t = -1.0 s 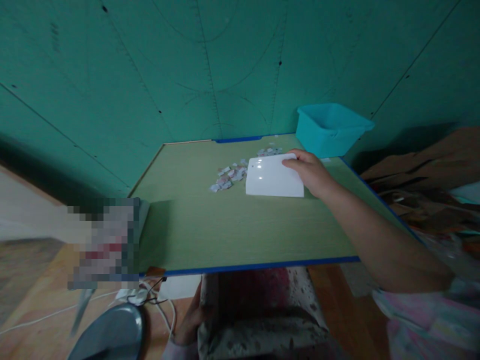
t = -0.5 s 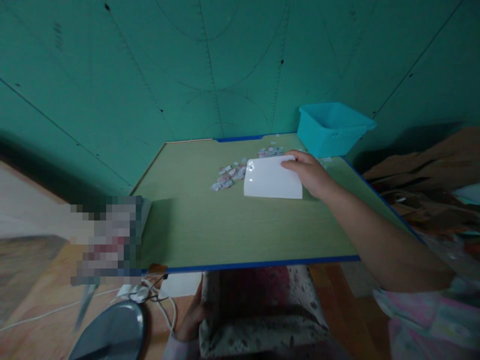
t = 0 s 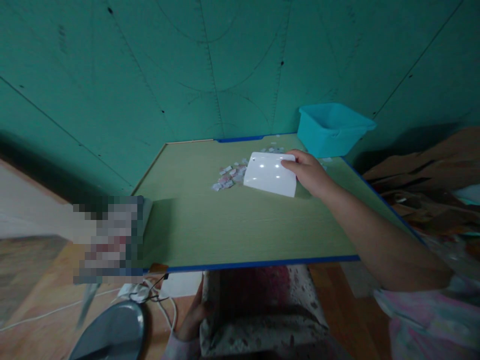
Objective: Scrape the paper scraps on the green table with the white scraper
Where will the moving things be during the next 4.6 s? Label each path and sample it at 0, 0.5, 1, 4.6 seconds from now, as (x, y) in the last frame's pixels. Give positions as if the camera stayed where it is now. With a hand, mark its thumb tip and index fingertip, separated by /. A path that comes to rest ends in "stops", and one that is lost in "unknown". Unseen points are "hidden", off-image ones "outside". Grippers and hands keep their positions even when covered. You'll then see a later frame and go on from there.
white plastic scraper: (270, 174) (271, 178) (272, 176) (287, 163)
left hand: (212, 305)/(211, 274) (212, 309)/(214, 280) (209, 305)/(212, 278) (216, 302)/(207, 290)
right hand: (282, 161)/(281, 162) (280, 163)/(280, 164) (281, 163)/(281, 164) (298, 152)/(295, 150)

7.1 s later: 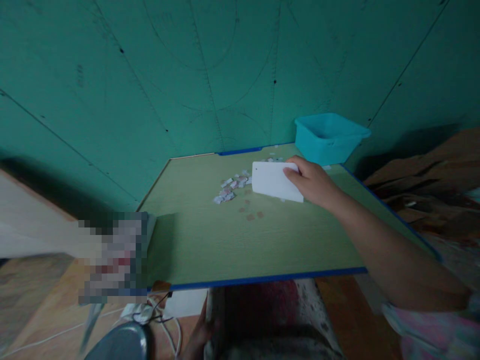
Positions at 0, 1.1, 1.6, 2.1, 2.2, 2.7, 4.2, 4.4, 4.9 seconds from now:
white plastic scraper: (277, 180) (262, 183) (269, 187) (272, 180) (269, 180) (276, 180) (252, 208) (250, 218) (250, 221)
small bunch of pink paper scraps: (251, 211) (251, 211) (251, 211) (251, 211) (251, 211) (251, 211) (238, 238) (233, 252) (233, 262)
right hand: (285, 169)/(283, 170) (275, 180)/(269, 179) (279, 178)/(275, 177) (283, 173)/(280, 173) (281, 175)/(277, 174) (286, 172)/(283, 173) (263, 197)/(264, 197) (260, 202)/(262, 202) (259, 206)/(262, 206)

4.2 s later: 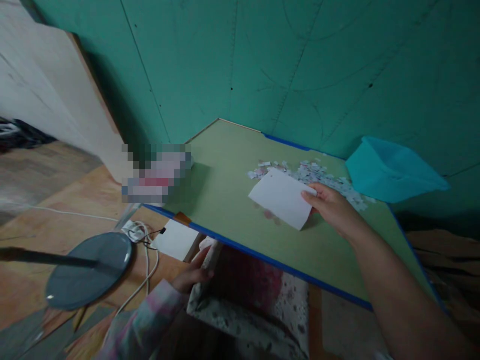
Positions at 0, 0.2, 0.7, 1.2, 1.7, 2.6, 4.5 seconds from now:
white plastic scraper: (282, 198) (278, 205) (276, 208) (272, 216) (268, 221) (262, 230) (289, 196)
small bunch of pink paper scraps: (269, 215) (262, 224) (260, 232) (260, 243) (260, 245) (255, 254) hidden
left hand: (209, 273)/(217, 245) (209, 275)/(217, 246) (206, 276)/(216, 247) (206, 274)/(218, 246) (205, 273)/(215, 246) (204, 271)/(214, 247) (175, 281)/(187, 272)
right hand: (300, 193)/(299, 194) (297, 196)/(296, 197) (295, 199)/(294, 201) (292, 205)/(290, 208) (287, 216)/(287, 218) (284, 222)/(284, 225) (301, 200)/(302, 193)

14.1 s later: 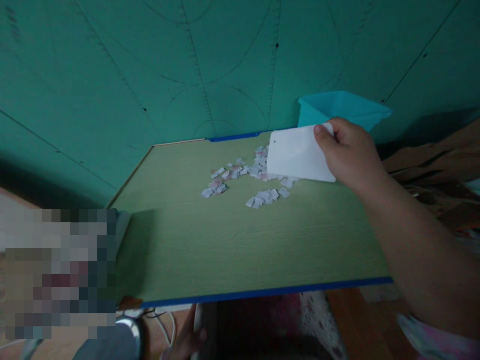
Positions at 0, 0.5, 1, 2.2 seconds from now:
white plastic scraper: (300, 154) (293, 155) (287, 162) (292, 168)
left hand: (204, 320)/(205, 295) (205, 321)/(206, 294) (201, 323)/(207, 309) (202, 323)/(206, 301)
right hand: (314, 130)/(323, 146) (306, 132)/(313, 148) (300, 136)/(310, 153) (302, 140)/(312, 154)

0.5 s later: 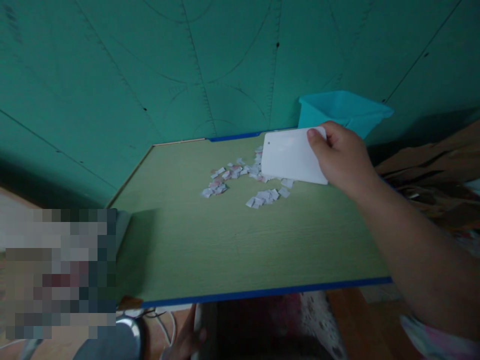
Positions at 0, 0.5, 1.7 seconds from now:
white plastic scraper: (293, 155) (288, 162) (292, 167)
left hand: (205, 321)/(206, 294) (201, 323)/(207, 309) (201, 322)/(206, 301)

